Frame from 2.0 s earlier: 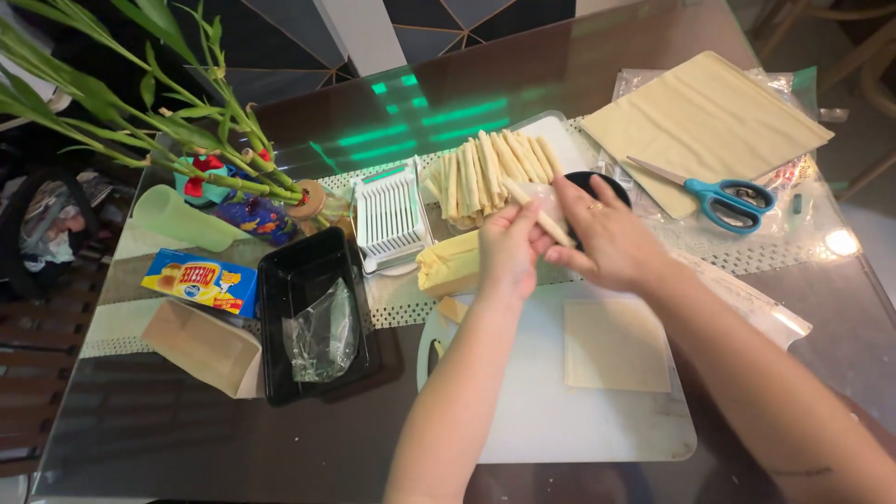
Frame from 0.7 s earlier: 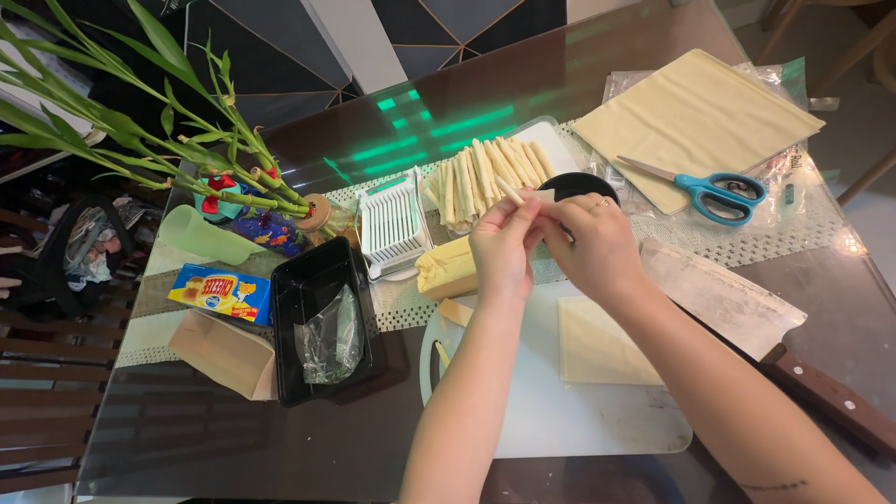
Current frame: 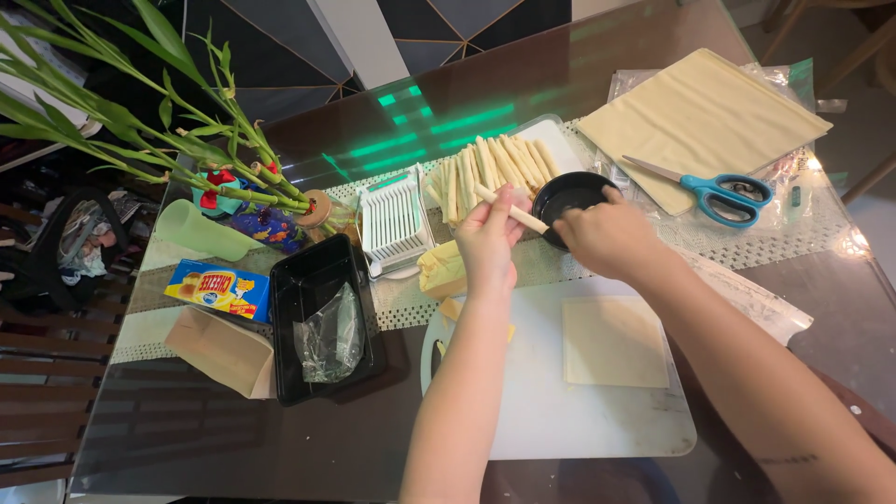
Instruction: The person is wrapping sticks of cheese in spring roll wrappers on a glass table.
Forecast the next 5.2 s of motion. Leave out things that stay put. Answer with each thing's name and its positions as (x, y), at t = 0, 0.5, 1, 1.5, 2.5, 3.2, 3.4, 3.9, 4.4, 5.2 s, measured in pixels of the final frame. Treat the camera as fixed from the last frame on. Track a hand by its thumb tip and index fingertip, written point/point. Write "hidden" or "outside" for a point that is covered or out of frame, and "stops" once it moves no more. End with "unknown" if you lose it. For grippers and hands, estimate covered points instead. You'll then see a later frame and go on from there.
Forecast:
rolled cheese spring roll: (512, 211) (517, 209) (525, 199) (521, 199) (484, 156) hidden hidden hidden hidden hidden
small square spring roll wrapper: hidden hidden hidden hidden hidden (601, 336) (569, 313) (615, 381) (551, 393) (527, 369)
small square spring roll wrapper: (615, 342) (615, 342) (615, 342) (615, 342) (615, 342) (616, 325) (642, 327) (740, 324) (615, 296) (603, 287)
left hand: (506, 192)/(513, 187) (508, 197)/(518, 186) (537, 200)/(532, 185) (519, 198)/(525, 175) (498, 187)/(494, 177) (576, 283)/(578, 265) (523, 277)/(528, 260) (607, 312)/(621, 278) (528, 374)/(531, 351) (459, 355)/(462, 344)
right hand: (560, 234)/(583, 243) (551, 230)/(543, 191) (551, 218)/(554, 206) (542, 205)/(535, 232) (616, 334)/(604, 292) (635, 319)/(630, 312) (716, 320)/(710, 302) (771, 266)/(748, 267) (630, 270)/(634, 258) (481, 366)/(491, 358)

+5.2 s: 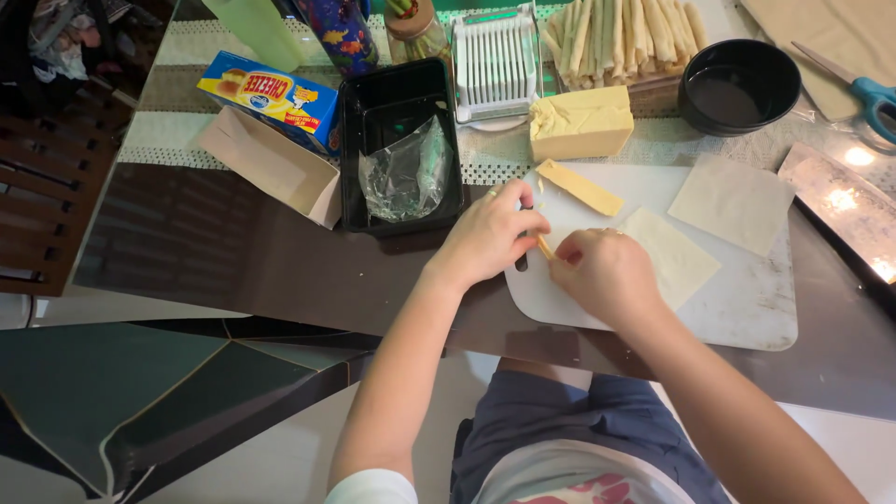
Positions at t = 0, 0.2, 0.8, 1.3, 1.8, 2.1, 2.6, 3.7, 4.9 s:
small square spring roll wrapper: (669, 258) (669, 258) (669, 258) (678, 241) (674, 241) (681, 240) (674, 237) (684, 237) (677, 243)
thin cheese stick: (546, 249) (564, 241) (638, 271) (644, 271) hidden hidden hidden hidden hidden
left hand: (534, 245)/(542, 233) (543, 239)/(545, 228) (617, 275)/(615, 266) (633, 303)/(627, 291) (617, 270)/(628, 251) (613, 267)/(629, 263) (609, 277)/(620, 268) (643, 285)/(661, 257) (591, 270)/(598, 264)
right hand: (557, 260)/(567, 254) (582, 253)/(587, 244) (673, 277)/(672, 266) (669, 325)/(658, 275) (670, 277)/(675, 259) (672, 289)/(668, 276) (665, 270)/(665, 263) (700, 276)/(690, 258) (688, 286)/(670, 267)

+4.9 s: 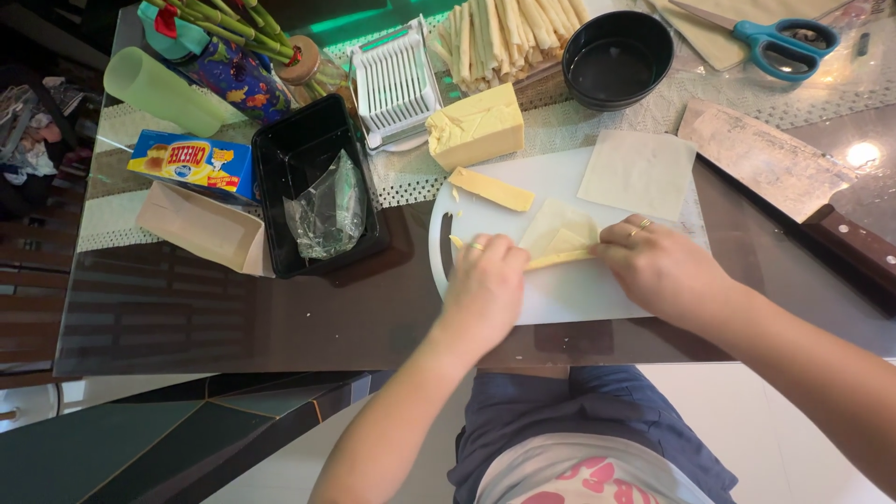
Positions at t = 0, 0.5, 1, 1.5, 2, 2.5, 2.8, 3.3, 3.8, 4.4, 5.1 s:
small square spring roll wrapper: (561, 238) (560, 236) (562, 236) (567, 241) (564, 241) (574, 242) (577, 242) (574, 245) stops
left hand: (517, 272)/(523, 265) (522, 260)/(525, 255) (528, 278)/(538, 247) (519, 265)/(535, 262) (530, 285)/(538, 267) (535, 283)/(541, 261) (532, 277)/(541, 256) (527, 271)/(541, 255) (536, 282)/(538, 271) (535, 291)/(540, 268) (532, 267)/(528, 267)
right hand: (617, 267)/(598, 252) (614, 277)/(595, 250) (615, 278)/(594, 249) (618, 270)/(597, 254) (623, 266)/(601, 253) (639, 285)/(606, 252) (640, 285)/(606, 252) (635, 290)/(592, 251) (627, 291)/(583, 250) (630, 295)/(587, 256) (618, 261)/(606, 251)

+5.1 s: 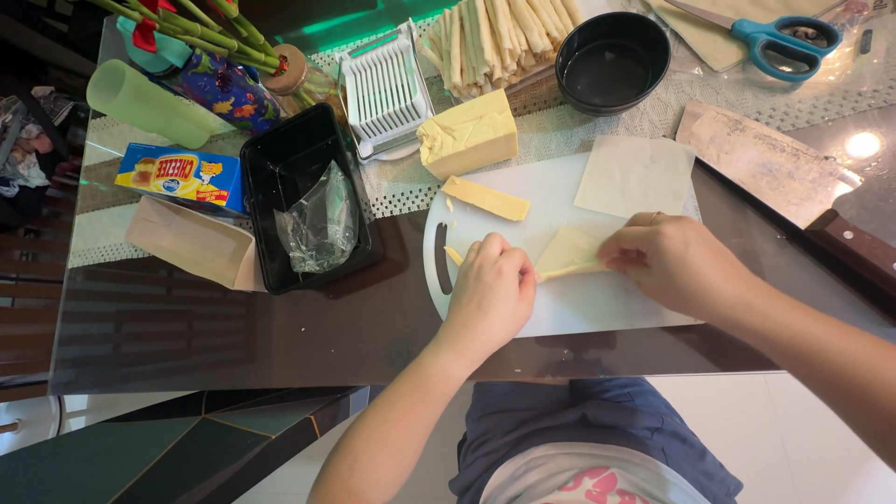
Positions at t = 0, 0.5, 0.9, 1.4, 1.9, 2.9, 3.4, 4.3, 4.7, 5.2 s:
small square spring roll wrapper: (567, 256) (565, 252) (562, 247) (546, 253) (557, 218) (570, 74) (564, 67) (551, 55) (561, 68) (559, 32)
left hand: (531, 275)/(526, 275) (545, 288)/(553, 264) (528, 274)/(545, 258) (517, 255)/(512, 238) (570, 253)/(571, 213) (549, 60)/(569, 48) (546, 52)/(566, 48) (564, 49)/(557, 40) (573, 53)/(580, 34) (550, 20)/(577, 4)
right hand: (618, 267)/(605, 258) (607, 291)/(583, 260) (588, 256)/(582, 249) (587, 270)/(572, 246) (573, 235)/(577, 223) (564, 153)/(583, 38) (574, 106)/(563, 28) (574, 91)/(591, 72) (592, 71)/(576, 105) (581, 59)/(559, 91)

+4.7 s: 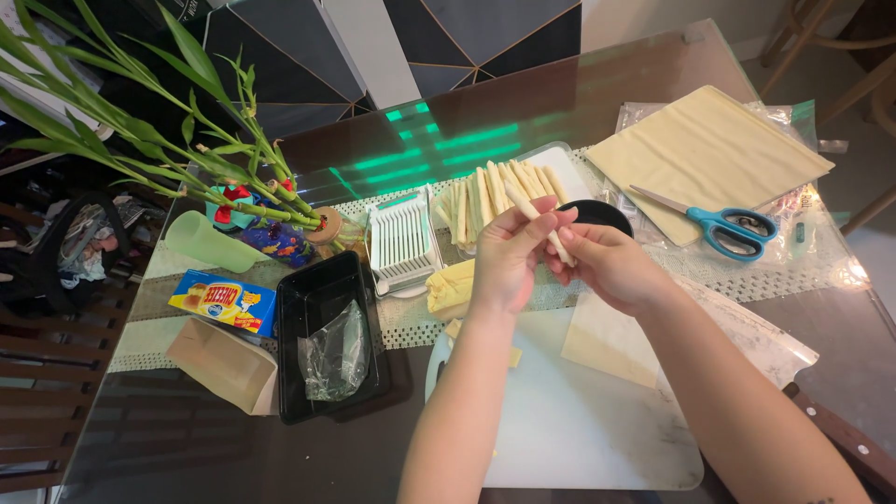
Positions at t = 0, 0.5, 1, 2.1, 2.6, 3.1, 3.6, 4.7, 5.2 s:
small square spring roll wrapper: (540, 225) (538, 202) (490, 170) hidden hidden hidden hidden hidden hidden
small square spring roll wrapper: (609, 342) (609, 342) (609, 342) (586, 384) (566, 385) (566, 385) (566, 385) (566, 385) (564, 374)
thin cheese stick: (450, 387) (450, 387) (450, 387) (450, 387) (456, 444) (474, 421) (541, 407) (549, 413) hidden
left hand: (547, 218)/(553, 204) (529, 197)/(550, 185) (502, 180)/(487, 169) (567, 397)/(561, 340) (463, 396)/(464, 371) (489, 398)/(488, 387) (545, 402)/(550, 383) (578, 430)/(559, 394) (546, 402)/(557, 395)
right hand: (565, 229)/(553, 251) (555, 221)/(540, 240) (570, 214)/(565, 201) (619, 344)/(605, 322) (501, 443)/(509, 418) (523, 387)/(523, 379) (598, 378)/(596, 362) (598, 417)/(585, 397) (611, 410)/(593, 397)

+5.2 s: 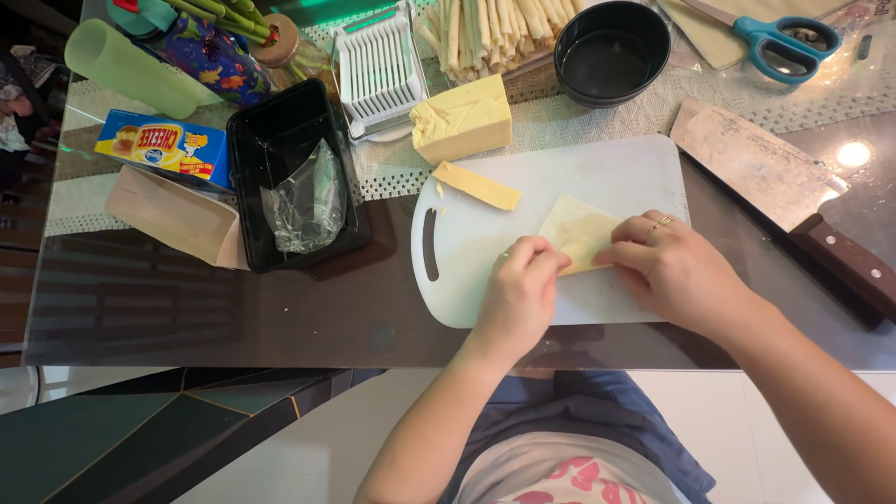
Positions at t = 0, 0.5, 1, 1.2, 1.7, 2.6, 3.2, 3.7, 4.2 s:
small square spring roll wrapper: (578, 235) (574, 236) (578, 232) (576, 230) (586, 238) (584, 234) (579, 242) (580, 254) (583, 255)
left hand: (552, 269)/(565, 261) (556, 282)/(565, 263) (560, 267)/(571, 255) (580, 284)/(581, 274) (602, 298)/(618, 245) (583, 294)/(589, 254) (538, 276)/(539, 271) (531, 263)/(527, 258) (524, 271)/(535, 264)
right hand: (622, 274)/(603, 262) (602, 263)/(609, 253) (604, 259)/(607, 241) (603, 257)/(601, 250) (641, 239)/(655, 230) (630, 260)/(617, 245) (636, 278)/(604, 255) (631, 313)/(595, 278) (631, 311)/(596, 275)

